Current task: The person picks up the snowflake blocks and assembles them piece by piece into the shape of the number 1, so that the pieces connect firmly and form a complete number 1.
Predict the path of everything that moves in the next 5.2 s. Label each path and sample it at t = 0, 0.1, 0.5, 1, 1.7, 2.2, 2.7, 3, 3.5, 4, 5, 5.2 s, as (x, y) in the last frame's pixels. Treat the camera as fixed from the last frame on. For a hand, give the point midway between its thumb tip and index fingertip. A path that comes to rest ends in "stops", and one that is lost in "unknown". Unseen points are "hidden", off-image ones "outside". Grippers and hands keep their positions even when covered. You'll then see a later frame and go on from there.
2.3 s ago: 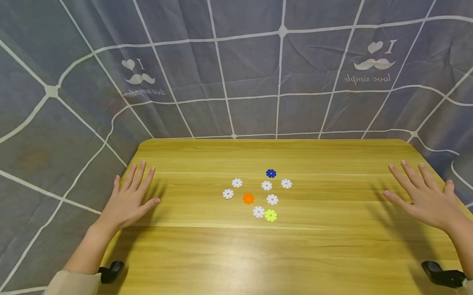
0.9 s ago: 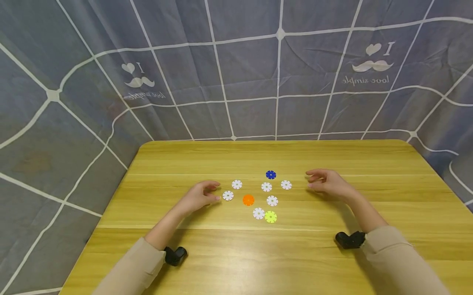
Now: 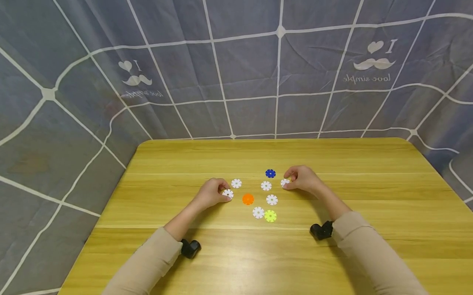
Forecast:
white snowflake block: (228, 193) (228, 194) (228, 193) (234, 188) (246, 193) (250, 195) (251, 196) (250, 200) (250, 202) (250, 205) (250, 212) (250, 214)
white snowflake block: (285, 183) (285, 183) (284, 182) (277, 186) (261, 192) (262, 192) (261, 192) (259, 197) (258, 198) (257, 201) (256, 206) (257, 207)
left hand: (228, 196) (228, 196) (229, 195) (235, 189) (248, 193) (250, 194) (250, 195) (250, 198) (250, 202) (250, 204) (252, 206) (254, 209)
right hand: (282, 183) (282, 184) (282, 184) (275, 188) (260, 191) (261, 191) (260, 192) (260, 198) (259, 201) (258, 204) (255, 205) (255, 207)

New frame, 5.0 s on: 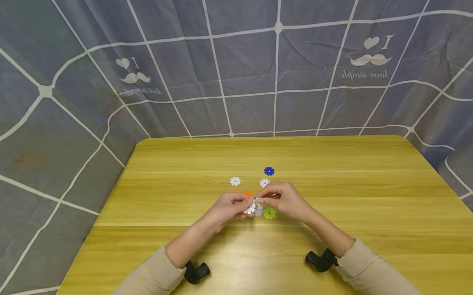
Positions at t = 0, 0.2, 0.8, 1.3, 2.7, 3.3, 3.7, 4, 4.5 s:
blue snowflake block: (269, 171) (269, 171) (269, 171) (269, 171) (268, 170) (270, 172) (262, 177) (257, 183) (254, 187)
right hand: (255, 201) (254, 203) (258, 198) (267, 185) (266, 172) (268, 171) (260, 176) (255, 181) (252, 186)

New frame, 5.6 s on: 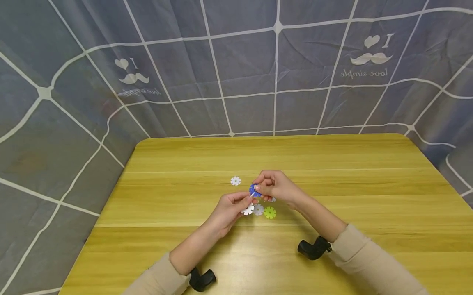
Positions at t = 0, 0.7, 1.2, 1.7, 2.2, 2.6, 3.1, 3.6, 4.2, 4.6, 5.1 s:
blue snowflake block: (255, 190) (254, 189) (253, 189) (252, 192) (251, 193) (247, 192) (244, 192) (245, 193) (246, 192) (248, 193) (250, 194)
white snowflake block: (272, 198) (272, 198) (272, 198) (272, 198) (272, 198) (272, 198) (272, 198) (270, 196) (273, 195) (270, 190) (264, 185)
left hand: (251, 197) (251, 195) (249, 194) (248, 194) (248, 195) (244, 195) (242, 194) (242, 193) (243, 194) (244, 194) (248, 197)
right hand: (252, 188) (252, 186) (253, 187) (251, 189) (252, 190) (265, 189) (268, 195) (266, 198) (270, 194) (269, 188) (262, 182)

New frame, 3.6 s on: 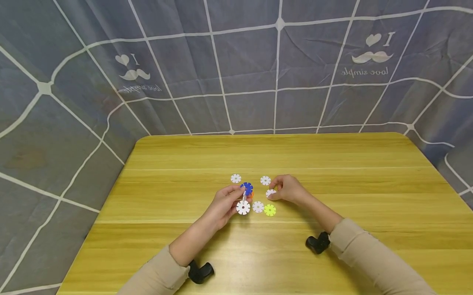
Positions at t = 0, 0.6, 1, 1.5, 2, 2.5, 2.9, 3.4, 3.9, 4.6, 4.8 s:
white snowflake block: (271, 193) (274, 192) (271, 187) (265, 181) (261, 180) (260, 180) (258, 181) (255, 181) stops
right hand: (267, 194) (271, 191) (270, 185) (263, 179) (259, 178) (258, 178) (256, 180) (254, 177) (251, 177) stops

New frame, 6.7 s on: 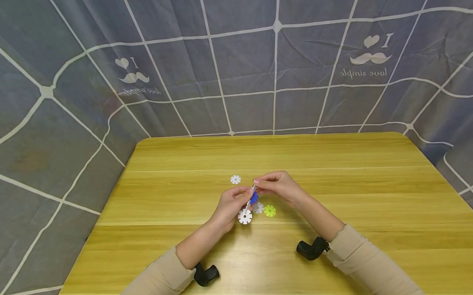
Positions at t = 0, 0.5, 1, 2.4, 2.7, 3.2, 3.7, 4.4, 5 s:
yellow-green snowflake block: (270, 211) (270, 211) (270, 211) (270, 208) (271, 204) (271, 198) (262, 178) (255, 179) (254, 181)
right hand: (252, 183) (252, 183) (260, 191) (267, 211) (269, 207) (268, 197) (260, 177) (254, 177) (253, 179)

